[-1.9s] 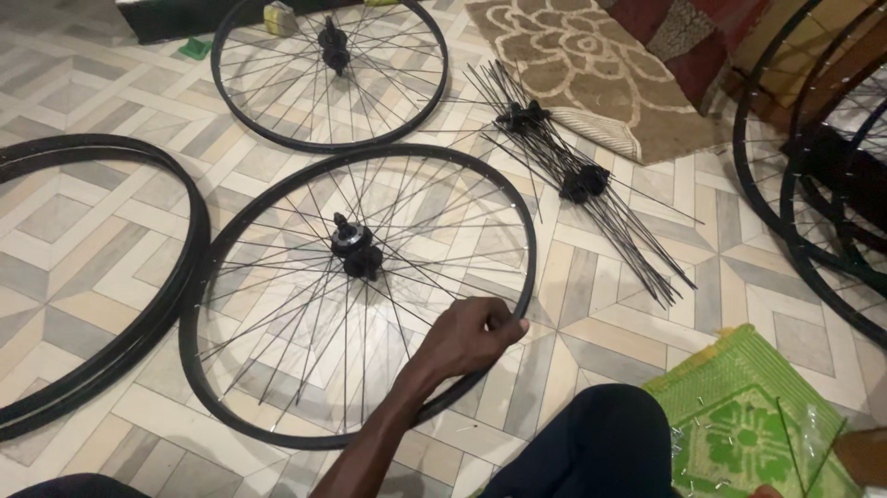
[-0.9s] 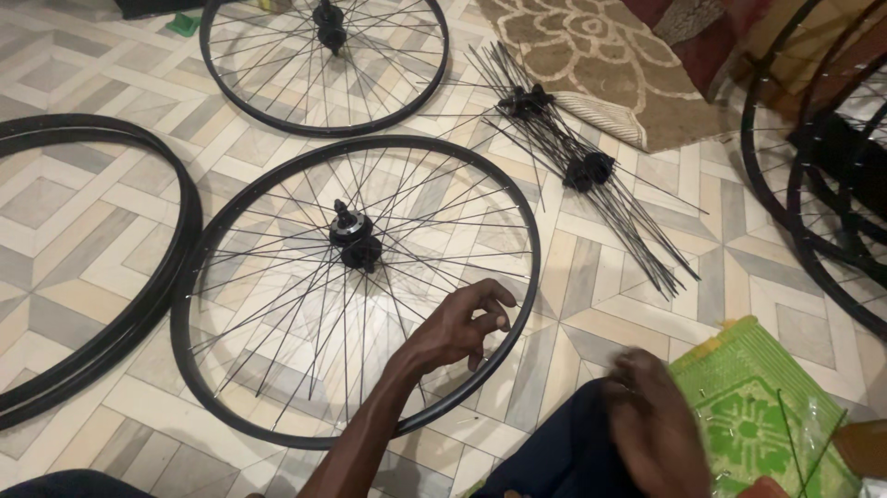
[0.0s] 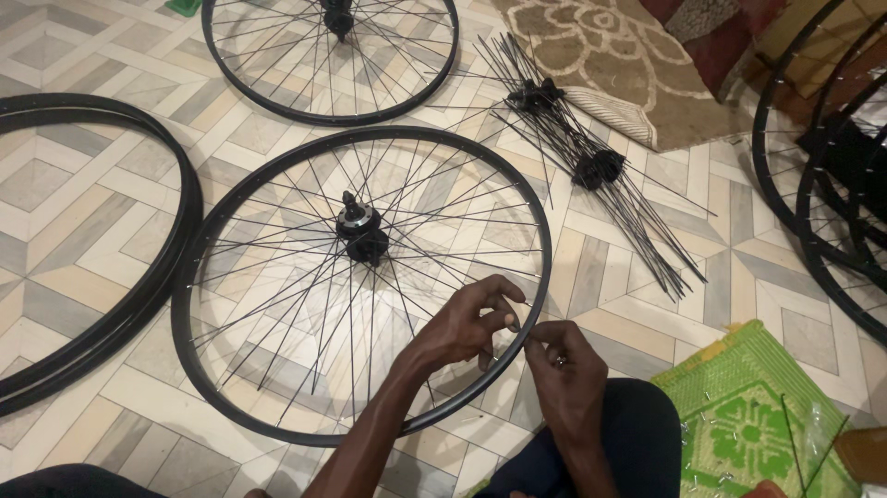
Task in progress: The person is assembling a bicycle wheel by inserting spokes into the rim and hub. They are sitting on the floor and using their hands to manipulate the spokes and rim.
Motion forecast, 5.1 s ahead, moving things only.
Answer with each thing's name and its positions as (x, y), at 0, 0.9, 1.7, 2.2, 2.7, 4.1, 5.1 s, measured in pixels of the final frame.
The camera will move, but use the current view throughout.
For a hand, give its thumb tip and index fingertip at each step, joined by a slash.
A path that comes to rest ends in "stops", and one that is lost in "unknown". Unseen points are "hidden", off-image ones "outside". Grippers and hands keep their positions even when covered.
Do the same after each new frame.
left hand: (512, 318)/(518, 302) (512, 319)/(515, 302) (519, 324)/(522, 301) (512, 312)/(520, 291) (517, 320)/(522, 284) (507, 318)/(519, 288) (502, 308)/(489, 313)

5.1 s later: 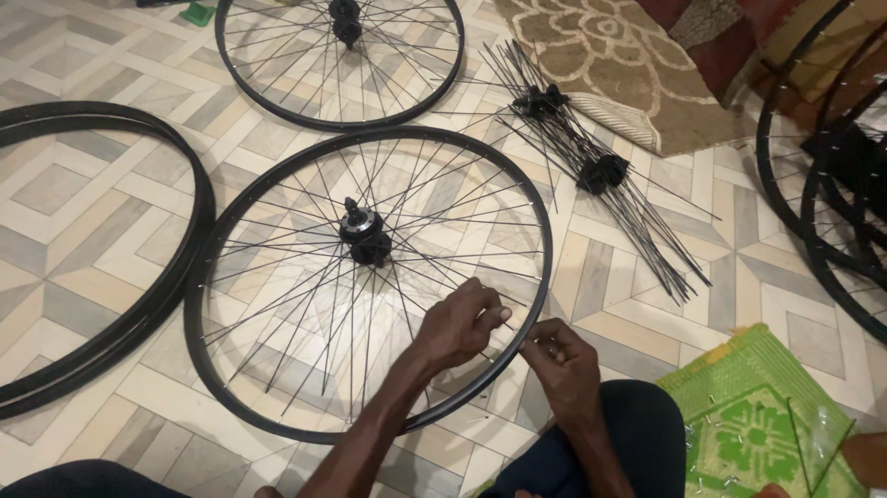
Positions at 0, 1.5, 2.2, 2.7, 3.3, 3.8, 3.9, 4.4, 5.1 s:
left hand: (507, 311)/(495, 316) (527, 315)/(510, 326) (530, 322)/(513, 331) (421, 282)/(415, 261) (392, 269)/(392, 260) (451, 298)/(432, 278) (462, 297)/(420, 280) (516, 325)/(524, 316) (519, 319)/(514, 320)
right hand: (521, 345)/(524, 341) (524, 343)/(530, 332) (527, 340)/(532, 332) (536, 335)/(534, 329) (525, 331)/(535, 320) (539, 308)/(548, 283) (541, 301)/(548, 278) (558, 297)/(547, 282) (534, 328)/(529, 323)

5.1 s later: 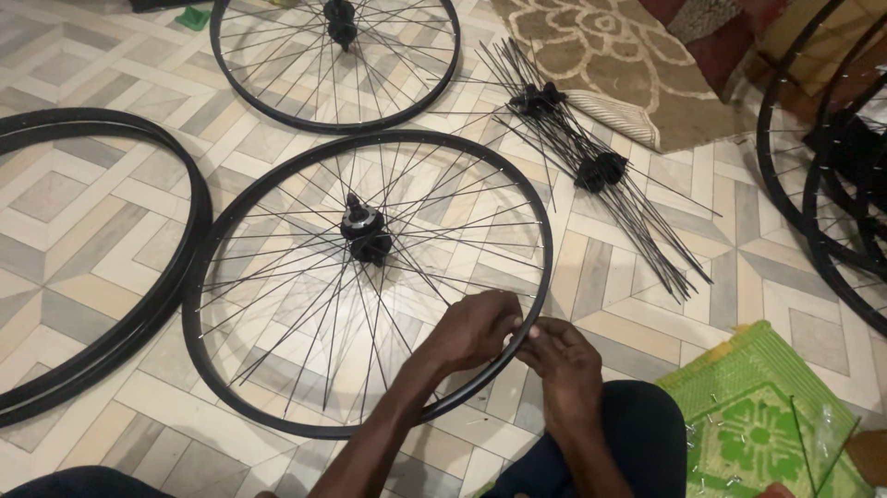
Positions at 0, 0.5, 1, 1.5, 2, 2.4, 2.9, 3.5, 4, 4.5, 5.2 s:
left hand: (518, 319)/(513, 321) (522, 321)/(520, 318) (523, 320)/(521, 317) (514, 318)/(514, 309) (519, 315)/(514, 305) (519, 317)/(507, 307) (523, 314)/(527, 296) (521, 314)/(524, 300) (527, 323)/(526, 312) (524, 317)/(522, 315) (527, 322)/(518, 334)
right hand: (533, 328)/(529, 323) (547, 330)/(548, 322) (536, 330)/(540, 322) (538, 339)/(540, 333) (537, 332)/(547, 317) (529, 335)/(531, 323) (532, 339)/(533, 325) (531, 343)/(534, 332) (535, 343)/(541, 329) stops

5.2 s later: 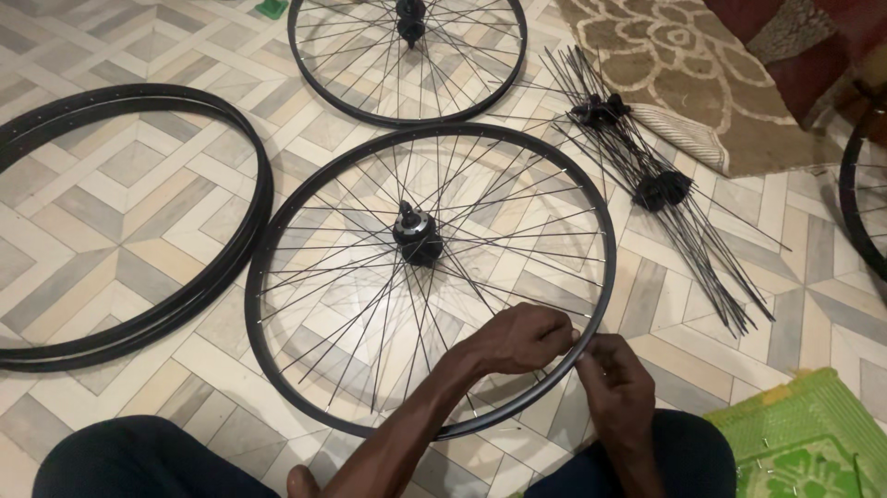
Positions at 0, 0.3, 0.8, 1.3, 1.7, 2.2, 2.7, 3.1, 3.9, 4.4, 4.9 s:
left hand: (569, 336)/(556, 347) (566, 341)/(554, 352) (569, 342)/(560, 344) (537, 386)/(526, 351) (572, 355)/(550, 344) (553, 321)/(561, 315) (558, 323)/(561, 320) (557, 324)/(562, 321) (562, 327)/(543, 329) (577, 330)/(557, 337) (592, 338)/(575, 339)
right hand: (580, 357)/(582, 347) (578, 360)/(586, 350) (573, 359)/(579, 353) (594, 332)/(597, 322) (517, 410)/(517, 402) (580, 362)/(574, 353) (576, 347)/(583, 341) (573, 356)/(579, 349) (579, 352)/(580, 340) (584, 358)/(583, 345) (584, 358)/(586, 344)

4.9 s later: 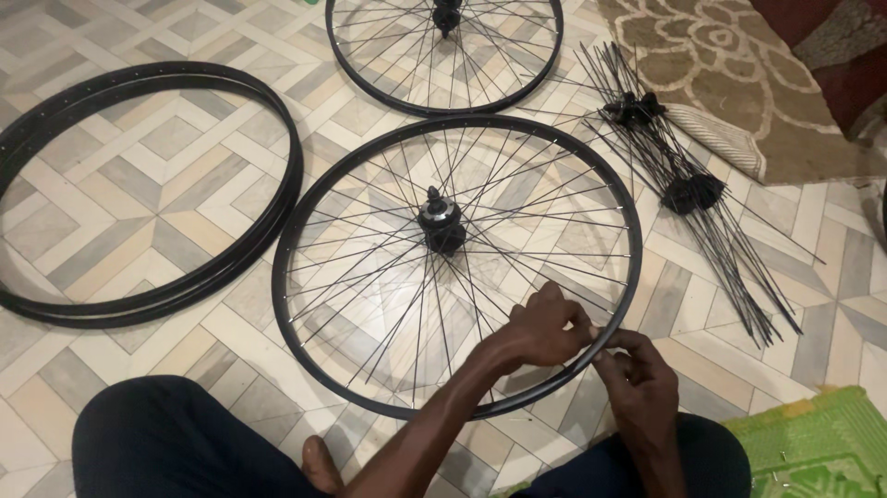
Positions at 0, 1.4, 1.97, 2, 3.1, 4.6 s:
black spoked bicycle wheel with silver-ringed hub: (446, 242) (458, 256) (486, 258) stops
left hand: (610, 337)/(591, 338) (332, 185)/(320, 178) (329, 193)/(337, 193) (330, 193)/(338, 194) (332, 198)/(333, 195) (319, 209)/(319, 220)
right hand: (599, 357)/(603, 344) (622, 383)/(623, 368) (671, 378)/(675, 370) (668, 380)/(675, 370) (645, 378)/(633, 364) (644, 358)/(658, 358)

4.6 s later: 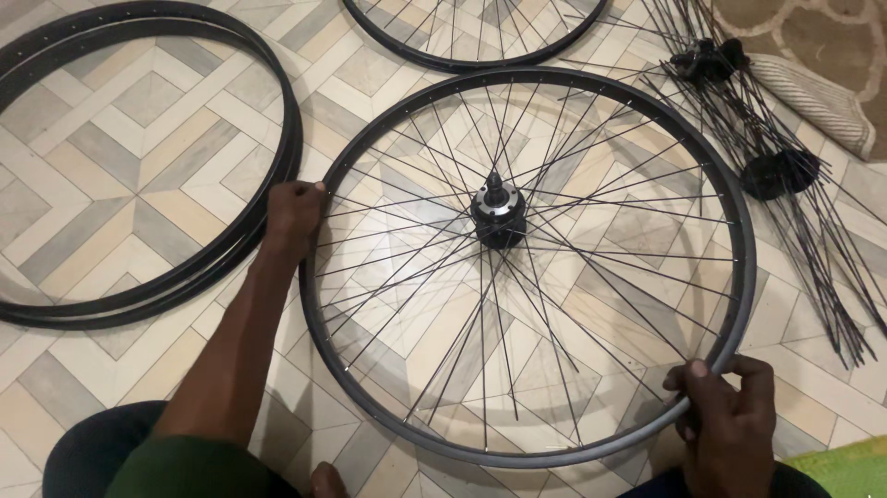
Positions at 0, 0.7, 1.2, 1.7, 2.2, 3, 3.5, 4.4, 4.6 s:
black spoked bicycle wheel with silver-ringed hub: (510, 242) (514, 251) (516, 254) (513, 252) (513, 254) (482, 230) (482, 227) stops
left hand: (325, 181)/(325, 192) (375, 129)/(382, 122) (388, 120)/(385, 126) (385, 119)/(382, 129) (376, 123)/(376, 128) (582, 304)/(590, 289) (641, 354)/(651, 321) (493, 248)/(485, 225) (481, 246)/(469, 233)
right hand: (700, 369)/(714, 368) (715, 406)/(739, 410) (719, 409)/(752, 415) (706, 408)/(717, 415) (706, 401)/(711, 411) (654, 376)/(659, 363) (648, 366)/(654, 358) (658, 356)/(651, 354) (668, 352)/(652, 356)

